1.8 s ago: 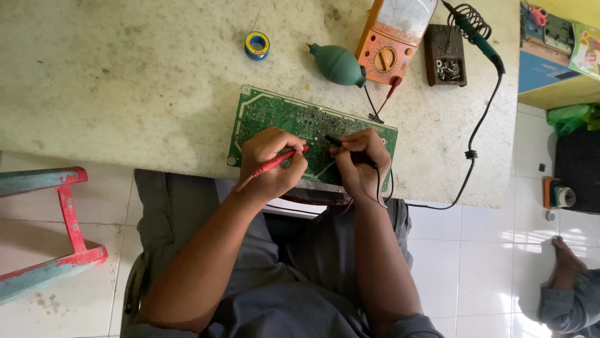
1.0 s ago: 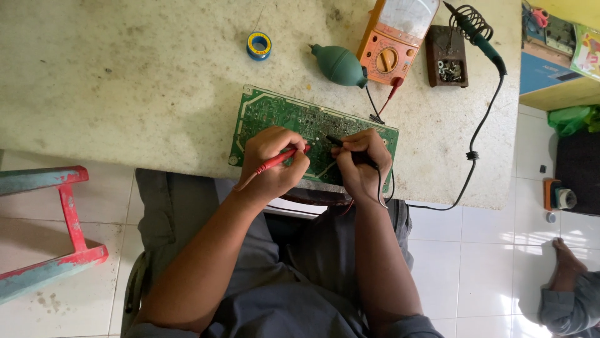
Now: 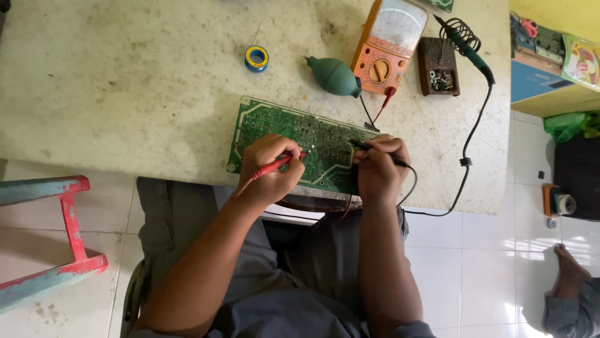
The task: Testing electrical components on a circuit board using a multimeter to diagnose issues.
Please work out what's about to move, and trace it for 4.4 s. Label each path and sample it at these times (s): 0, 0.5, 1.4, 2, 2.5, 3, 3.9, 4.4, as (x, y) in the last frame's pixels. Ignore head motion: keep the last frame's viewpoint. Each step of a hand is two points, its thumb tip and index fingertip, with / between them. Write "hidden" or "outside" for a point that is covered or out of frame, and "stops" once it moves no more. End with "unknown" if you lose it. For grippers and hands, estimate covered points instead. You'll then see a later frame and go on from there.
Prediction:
red multimeter probe: (278, 163) (275, 163) (310, 161) (359, 162) (359, 167) stops
black multimeter probe: (378, 153) (410, 179) (420, 187) (415, 188) (407, 189) stops
left hand: (294, 156)/(296, 161) (292, 156)/(297, 159) (331, 156)/(335, 154) (377, 164)/(379, 162) (378, 168)/(378, 168) stops
right hand: (369, 150)/(377, 153) (399, 175)/(410, 178) (412, 185)/(420, 184) (405, 185)/(413, 189) (393, 185)/(400, 188) stops

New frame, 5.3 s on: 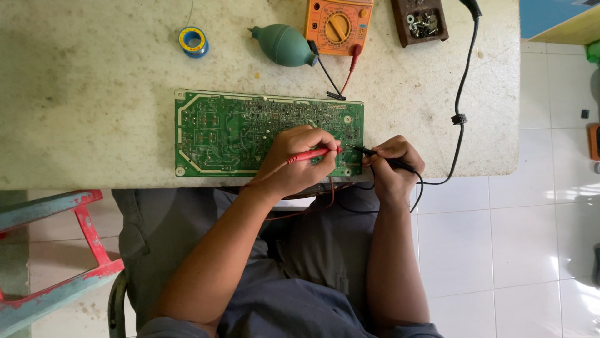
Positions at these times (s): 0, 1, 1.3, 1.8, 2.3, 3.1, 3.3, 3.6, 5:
red multimeter probe: (312, 154) (314, 152) (314, 151) (314, 151) (313, 149) (287, 159) (282, 158) stops
left hand: (336, 151)/(335, 149) (336, 148)/(333, 151) (336, 148)/(333, 150) (335, 148)/(334, 149) (335, 147)/(334, 150) (310, 158)/(310, 158) (304, 156)/(305, 157) stops

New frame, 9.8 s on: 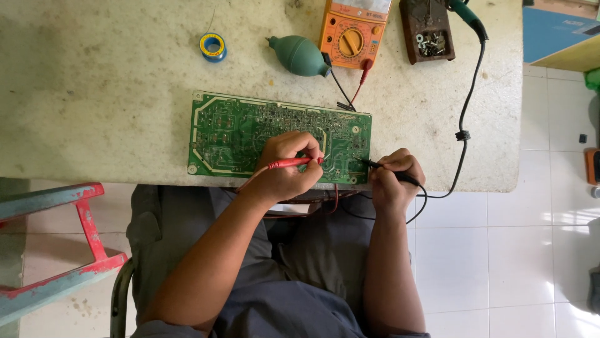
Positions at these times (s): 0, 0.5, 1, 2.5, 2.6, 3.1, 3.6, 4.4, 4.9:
red multimeter probe: (294, 162) (296, 165) (97, 141) (147, 151) (142, 149) (157, 176) (162, 171) (159, 176) (159, 177)
black multimeter probe: (393, 173) (391, 172) (400, 155) (345, 132) (306, 125) (265, 115) (274, 127) stops
left hand: (312, 161)/(315, 164) (316, 163)/(320, 160) (99, 117)/(78, 115) (168, 137)/(160, 137) (164, 132)/(155, 131) (180, 161)/(163, 154) (187, 154)/(171, 152) (181, 154)/(172, 162) (179, 155)/(172, 168)
right hand: (377, 170)/(389, 175) (377, 169)/(387, 175) (407, 160)/(411, 153) (344, 140)/(342, 133) (290, 131)/(297, 124) (251, 117)/(255, 114) (263, 127)/(265, 129) stops

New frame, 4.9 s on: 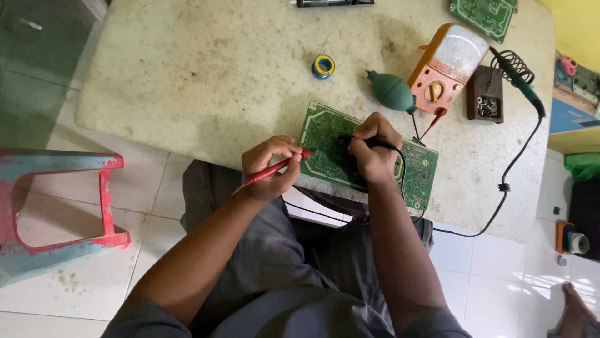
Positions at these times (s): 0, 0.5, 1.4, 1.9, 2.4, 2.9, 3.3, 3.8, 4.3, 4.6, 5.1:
black multimeter probe: (369, 142) (370, 142) (370, 141) (372, 144) (381, 148) stops

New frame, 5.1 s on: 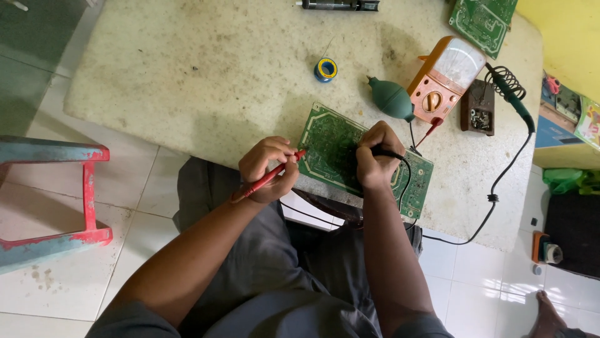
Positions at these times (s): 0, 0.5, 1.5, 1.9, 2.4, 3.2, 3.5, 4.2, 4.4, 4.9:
red multimeter probe: (274, 173) (275, 172) (273, 173) (274, 173) (275, 172) (277, 171) (277, 171) (277, 172) (277, 172) (299, 180)
black multimeter probe: (377, 150) (376, 150) (376, 150) (390, 145) (415, 159) (409, 164) (406, 163) stops
left hand: (293, 153)/(285, 166) (295, 153)/(287, 165) (293, 153)/(286, 165) (293, 153)/(286, 167) (293, 152)/(286, 166) (294, 153)/(287, 166) (294, 153)/(287, 166) (295, 153)/(287, 165) (294, 153)/(287, 165) (323, 170)/(313, 175)
right hand: (367, 149)/(371, 149) (367, 149)/(371, 150) (366, 149)/(370, 149) (377, 143)/(389, 144) (399, 159)/(409, 159) (394, 164)/(401, 165) (393, 163)/(397, 165) stops

